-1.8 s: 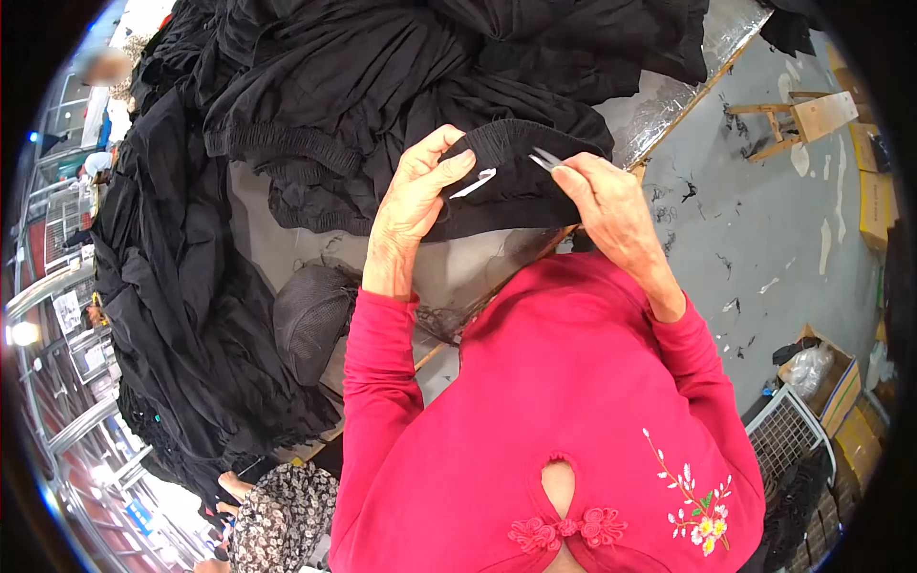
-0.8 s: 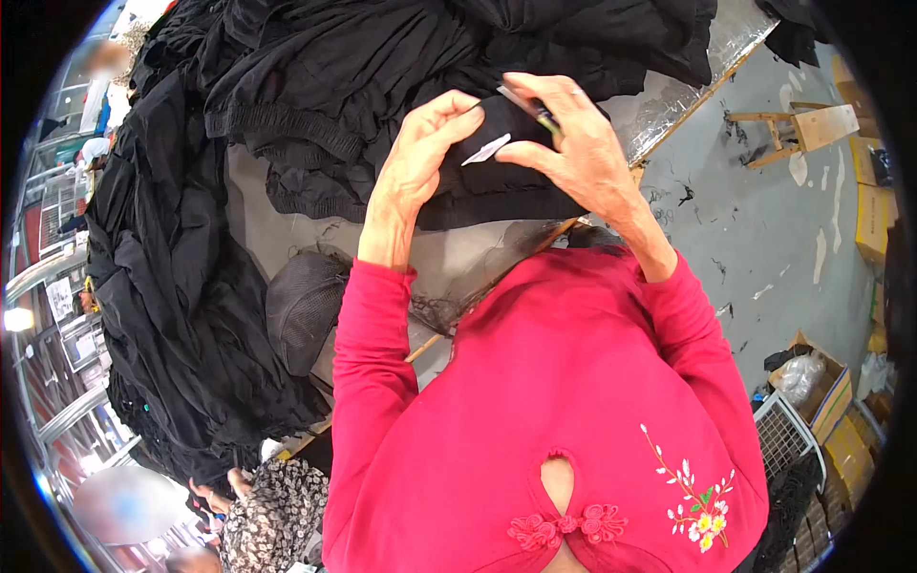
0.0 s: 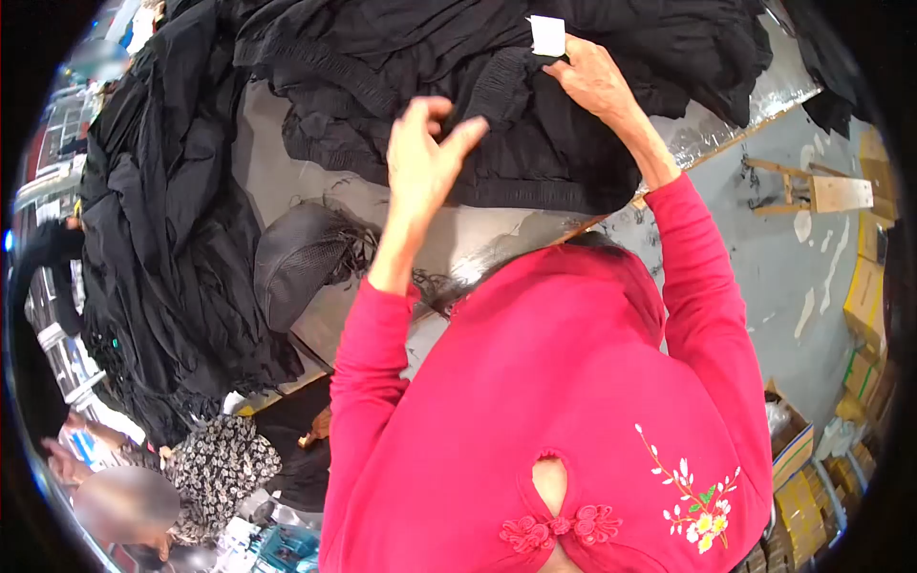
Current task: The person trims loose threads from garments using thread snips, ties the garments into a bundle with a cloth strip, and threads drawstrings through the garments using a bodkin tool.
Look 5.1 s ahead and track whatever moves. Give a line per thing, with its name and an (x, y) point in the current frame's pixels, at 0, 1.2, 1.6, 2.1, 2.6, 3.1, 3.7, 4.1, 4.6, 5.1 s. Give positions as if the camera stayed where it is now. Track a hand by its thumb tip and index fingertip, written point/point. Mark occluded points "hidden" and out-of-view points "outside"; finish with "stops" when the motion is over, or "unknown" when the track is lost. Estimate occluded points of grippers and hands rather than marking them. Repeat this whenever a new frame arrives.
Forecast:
metal thread snips: (556, 80) (580, 71) (538, 79) (563, 79) (566, 87) (541, 104) (522, 104) (519, 88) (502, 120) (524, 115)
black trousers with white label: (530, 136) (496, 143) (507, 137) (518, 144) (537, 148) (527, 156) (500, 154) (505, 155) (492, 161) (506, 179)
left hand: (477, 127)/(444, 111) (440, 118)/(460, 103) (439, 120)/(460, 107) (479, 117)/(469, 90) (510, 81)/(506, 86) (512, 81)/(510, 86) (449, 89)/(455, 94) (412, 97)/(411, 100) (444, 152)/(448, 157) (489, 147)/(492, 129)
right hand: (544, 60)/(543, 44) (553, 81)/(555, 103) (513, 84)/(522, 77) (538, 90)/(537, 103) (565, 98)/(561, 109) (543, 112)/(563, 111) (524, 118)/(548, 113) (515, 97)/(545, 96) (484, 133)/(490, 143) (499, 134)/(507, 146)

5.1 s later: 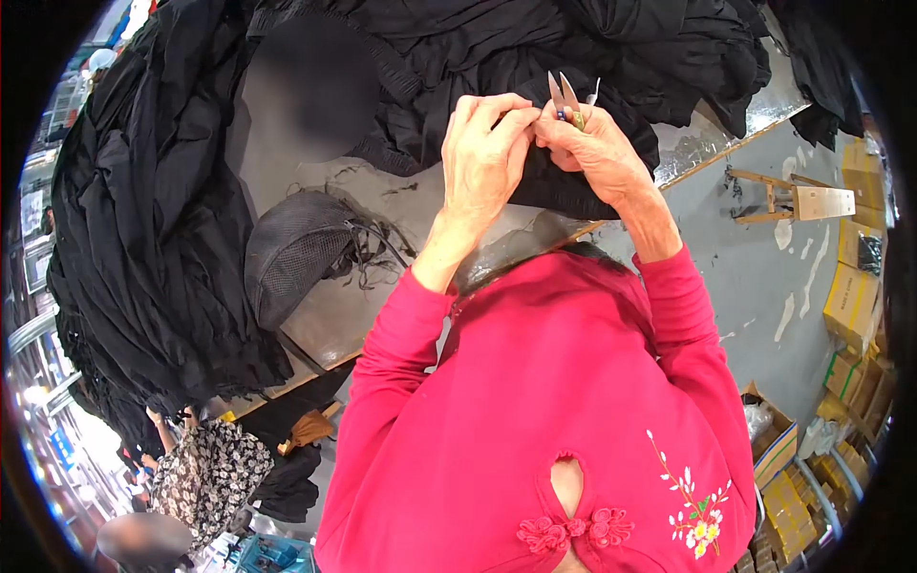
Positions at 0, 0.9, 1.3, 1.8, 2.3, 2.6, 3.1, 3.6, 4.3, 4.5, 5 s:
metal thread snips: (566, 105) (548, 132) (518, 144) (560, 92) (577, 128) (551, 249) (530, 103) (582, 164) (714, 239) (532, 109) (670, 129)
black trousers with white label: (542, 165) (532, 155) (523, 164) (520, 145) (516, 138) (521, 135) (509, 146) (500, 141) (528, 139) (515, 132) (519, 103)
left hand: (523, 134)/(531, 116) (496, 111)/(502, 118) (494, 123)/(499, 124) (478, 144)/(482, 134) (477, 126)/(481, 124) (438, 112)/(437, 108) (459, 125)/(461, 126) (429, 136)/(431, 127) (414, 105)/(420, 99) (414, 102)/(421, 96) (441, 11)/(436, 18)
right hand: (541, 119)/(546, 133) (548, 146)/(570, 143) (524, 155)/(547, 148) (527, 109)/(528, 123) (540, 125)/(543, 138) (562, 250)/(568, 249) (497, 120)/(506, 130) (552, 180)/(564, 191) (692, 240)/(695, 240) (522, 127)/(538, 101) (637, 125)/(645, 148)

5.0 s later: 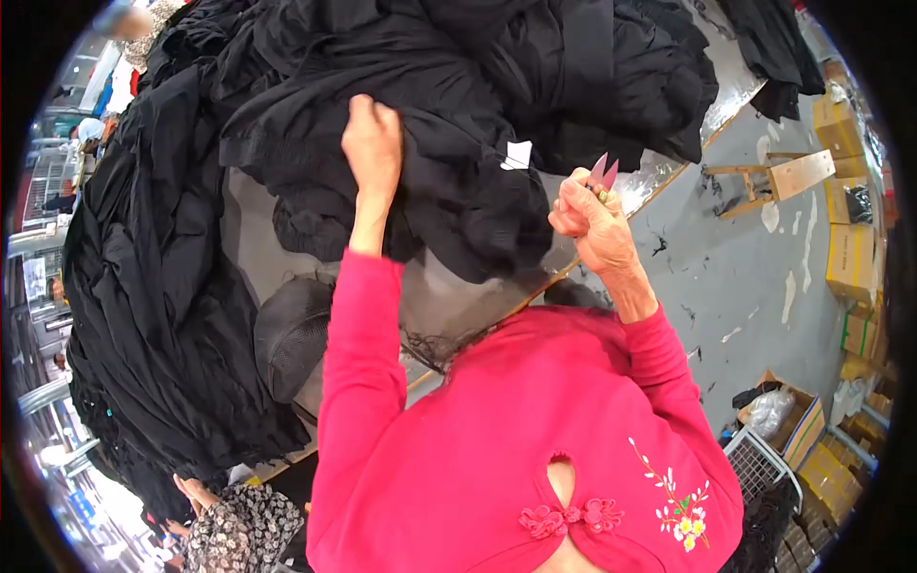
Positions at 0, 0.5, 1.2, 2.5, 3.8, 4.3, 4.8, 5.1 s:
metal thread snips: (600, 180) (548, 239) (493, 215) (526, 211) (476, 1) (433, 0) (406, 37) (412, 26)
black trousers with white label: (466, 179) (464, 195) (457, 202) (462, 215) (462, 119) (484, 143) (460, 131) (458, 158)
left hand: (381, 105)/(378, 112) (459, 192)/(450, 190) (464, 206)/(469, 217) (452, 322)/(449, 335) (443, 141)/(403, 120) (419, 111)/(428, 96) (386, 84)/(411, 96) (368, 139)/(398, 171)
right hand: (567, 185)/(579, 206) (516, 243)/(529, 256) (489, 198)/(493, 235) (532, 218)/(534, 235) (451, 15)/(445, 26) (411, 19)/(407, 8) (391, 42)/(394, 15) (404, 33)/(402, 5)

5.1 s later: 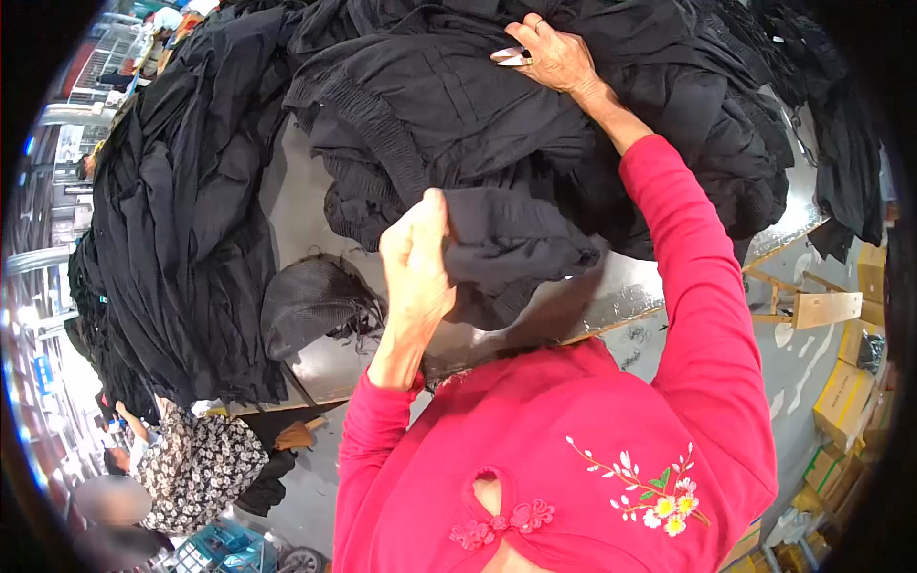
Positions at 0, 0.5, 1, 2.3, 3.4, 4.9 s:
metal thread snips: (512, 57) (543, 112) (580, 192) (516, 362) (571, 266) (571, 234)
black trousers with white label: (509, 236) (487, 189) (486, 194) (514, 213) (510, 219) (518, 204)
left hand: (431, 193)/(448, 235) (433, 44)/(454, 60) (431, 47)/(424, 84) (537, 247)/(548, 255) (518, 272)/(529, 288) (521, 224)/(526, 237)
right hand: (502, 61)/(509, 32) (526, 221)/(525, 203) (557, 193)/(563, 179) (505, 359)/(508, 355) (549, 270)/(553, 261) (541, 242)/(556, 225)

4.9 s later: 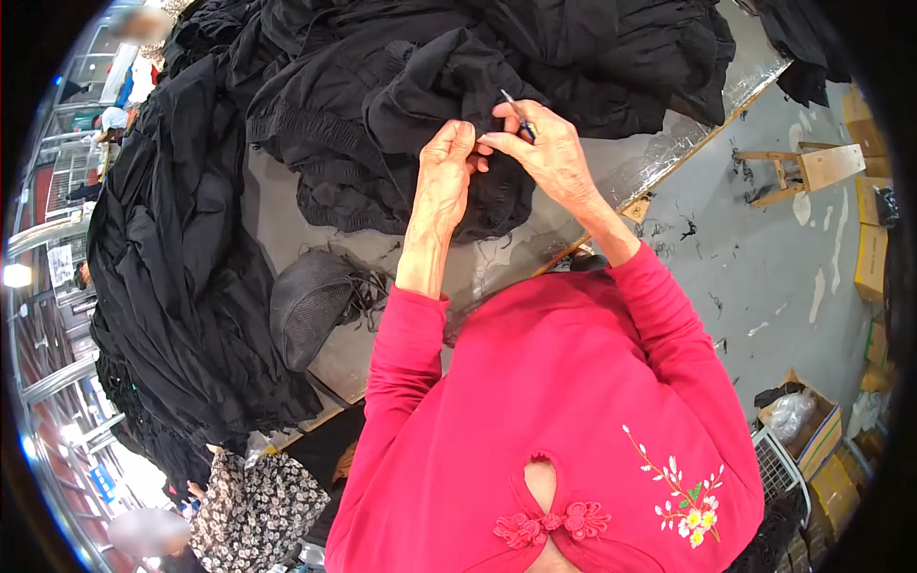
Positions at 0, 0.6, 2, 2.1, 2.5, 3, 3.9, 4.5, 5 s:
metal thread snips: (520, 117) (522, 167) (558, 49) (559, 35) hidden hidden (614, 209) (641, 205) (630, 212)
black trousers with white label: (456, 107) (460, 114) (477, 129) (494, 128) (495, 161) (515, 170) (523, 170) (508, 172) (519, 181)
left hand: (466, 124)/(479, 138) (490, 151)/(507, 163) (528, 199)/(498, 175) (537, 214)/(524, 193) (465, 119)/(467, 99) (451, 119)/(463, 106) (525, 202)/(513, 191) (413, 168)/(424, 157) (481, 222)/(463, 206)
right hand: (494, 135)/(503, 116) (506, 181)/(512, 174) (533, 44)/(554, 69) (536, 39)/(540, 51) (530, 96)/(539, 90) (587, 196)/(589, 198) (606, 215)/(605, 212) (633, 204)/(634, 198) (615, 209)/(608, 213)

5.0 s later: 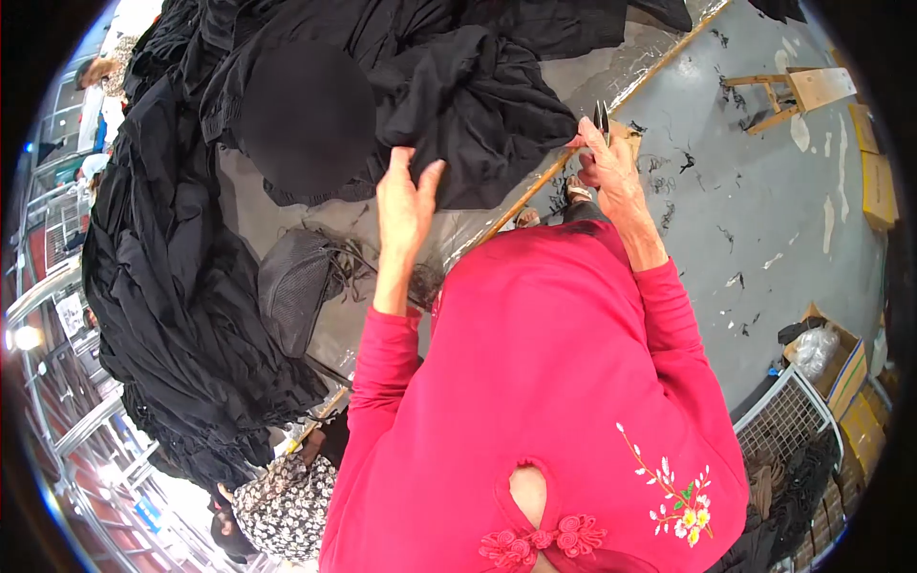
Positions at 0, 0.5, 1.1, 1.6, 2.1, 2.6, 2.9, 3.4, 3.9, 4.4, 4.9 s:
metal thread snips: (603, 126) (569, 109) (537, 110) (504, 112) (471, 172) (486, 180) (506, 170) (460, 184) (531, 183) (561, 192) (480, 206)
black trousers with white label: (480, 117) (467, 113) (467, 105) (431, 74) (421, 73) (424, 75) (424, 73) (364, 143) (418, 147) (447, 127) (425, 133)
left hand: (438, 163)/(417, 150) (523, 189)/(518, 176) (488, 145)/(486, 146) (447, 147)/(458, 155) (424, 150)/(429, 157) (425, 178)/(421, 189) (419, 200)/(423, 206) (376, 246)/(382, 240) (440, 310)/(441, 320) (510, 171)/(505, 186) (466, 203)/(474, 220)
right hand: (584, 124)/(580, 132) (547, 103)/(550, 118) (530, 108)/(517, 111) (465, 127)/(491, 135) (454, 148)/(447, 164) (458, 160)/(460, 169) (480, 151)/(470, 165) (466, 208)/(468, 204) (503, 189)/(508, 193) (533, 198)/(526, 198) (490, 195)/(486, 235)

